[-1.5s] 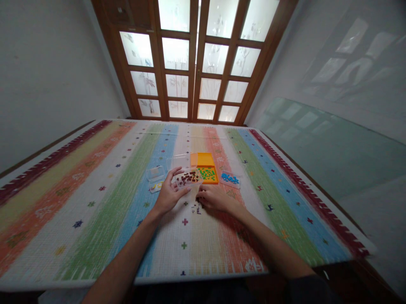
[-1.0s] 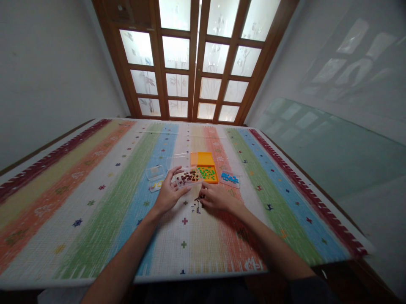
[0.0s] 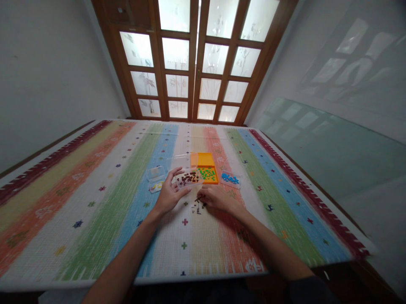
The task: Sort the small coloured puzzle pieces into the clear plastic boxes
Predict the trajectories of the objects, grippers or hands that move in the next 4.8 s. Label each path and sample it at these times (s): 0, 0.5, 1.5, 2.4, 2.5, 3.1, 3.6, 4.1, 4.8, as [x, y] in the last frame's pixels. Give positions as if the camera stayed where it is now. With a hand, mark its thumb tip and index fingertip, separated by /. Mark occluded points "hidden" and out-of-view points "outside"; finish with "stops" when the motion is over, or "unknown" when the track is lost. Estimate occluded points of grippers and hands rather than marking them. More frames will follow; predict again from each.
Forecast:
left hand: [191, 188]/[182, 169] [191, 189]/[182, 169] [195, 194]/[188, 172] [197, 195]/[190, 172] [196, 195]/[190, 172] [195, 193]/[187, 171] [193, 191]/[184, 170] [193, 191]/[185, 170] [196, 195]/[189, 172]
right hand: [203, 200]/[199, 201] [200, 200]/[199, 200] [196, 186]/[195, 188] [199, 187]/[194, 190] [199, 186]/[194, 190] [213, 182]/[209, 184] [208, 199]/[202, 198] [209, 199]/[204, 202] [203, 184]/[199, 188]

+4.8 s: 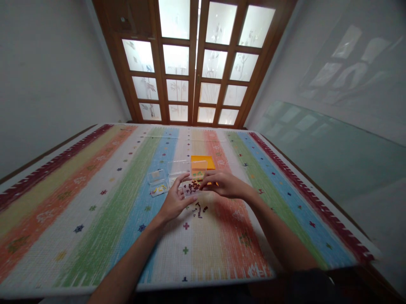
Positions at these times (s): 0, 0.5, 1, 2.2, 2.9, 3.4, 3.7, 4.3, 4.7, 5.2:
small brown puzzle piece: [206, 209] [206, 209] [206, 209] [206, 209] [205, 210] [204, 189] hidden hidden hidden hidden
right hand: [204, 187]/[200, 192] [199, 191]/[194, 195] [198, 191]/[193, 194] [212, 207]/[207, 207] [207, 212]/[204, 215] [206, 190]/[203, 192] [192, 188]/[188, 190] [192, 187]/[185, 186] [200, 191]/[197, 190] [202, 190]/[200, 192]

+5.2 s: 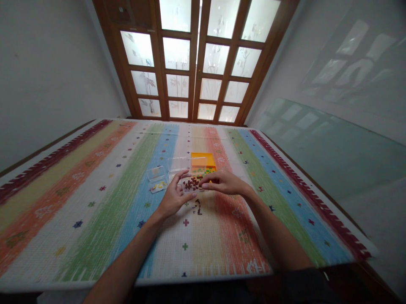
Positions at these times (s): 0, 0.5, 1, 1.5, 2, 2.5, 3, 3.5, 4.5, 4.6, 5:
right hand: [201, 187]/[199, 188] [206, 187]/[205, 188] [201, 203]/[197, 203] [203, 202]/[194, 202] [205, 202]/[198, 203] [203, 200]/[201, 201] [205, 203]/[202, 204] [206, 200]/[201, 203] [208, 202]/[205, 202] stops

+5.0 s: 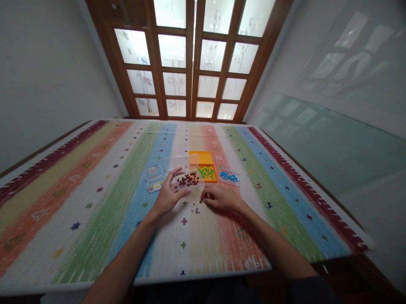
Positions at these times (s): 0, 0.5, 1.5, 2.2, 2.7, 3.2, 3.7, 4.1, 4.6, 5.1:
bunch of small brown puzzle pieces: [201, 201] [202, 203] [207, 201] [214, 186] [194, 183] hidden hidden hidden hidden hidden
left hand: [191, 190]/[182, 170] [191, 190]/[183, 170] [192, 190]/[183, 170] [192, 191]/[184, 170] [195, 194]/[188, 171] [197, 199]/[191, 174] [197, 197]/[191, 173] stops
right hand: [206, 201]/[202, 202] [203, 204]/[201, 204] [209, 203]/[207, 203] [216, 190]/[215, 190] [194, 186]/[195, 185] [192, 193]/[190, 196] [191, 190]/[188, 193] [195, 188]/[187, 194] stops

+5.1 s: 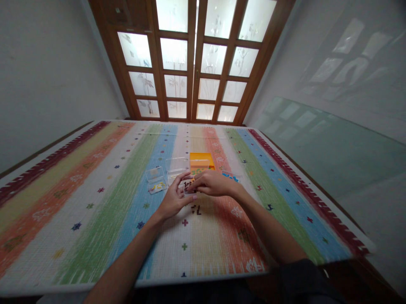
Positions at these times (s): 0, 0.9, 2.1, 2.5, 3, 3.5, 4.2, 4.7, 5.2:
left hand: [197, 197]/[191, 174] [196, 195]/[189, 173] [192, 191]/[184, 171] [193, 192]/[186, 172] [192, 192]/[185, 171] [193, 191]/[185, 170] [196, 196]/[189, 173] [199, 200]/[193, 176] [200, 200]/[194, 177]
right hand: [196, 189]/[188, 196] [201, 193]/[194, 195] [198, 205]/[195, 206] [194, 209]/[191, 208] [199, 208]/[191, 206] [200, 208]/[195, 210] [201, 196]/[196, 200] [193, 194]/[189, 200] [193, 193]/[188, 197]

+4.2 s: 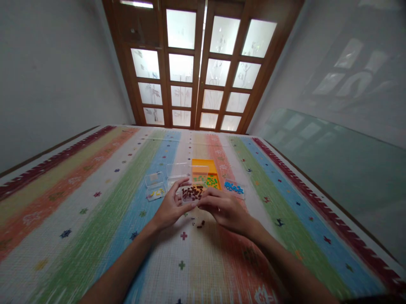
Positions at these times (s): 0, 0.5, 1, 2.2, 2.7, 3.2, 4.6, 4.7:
clear plastic box of brown pieces: [190, 192] [192, 196] [194, 197] [185, 185] stops
pinch of small brown puzzle pieces: [201, 225] [201, 225] [201, 225] [193, 221] [192, 223] [194, 222] [203, 224] [203, 225]
left hand: [197, 205]/[190, 180] [200, 210]/[195, 182] [201, 210]/[195, 183] [189, 196]/[180, 175] stops
right hand: [203, 205]/[196, 209] [193, 202]/[188, 209] [194, 201]/[187, 205] [196, 228]/[191, 220] [197, 221]/[193, 225] [199, 223]/[194, 224] [203, 229]/[202, 225] [204, 230]/[203, 224]

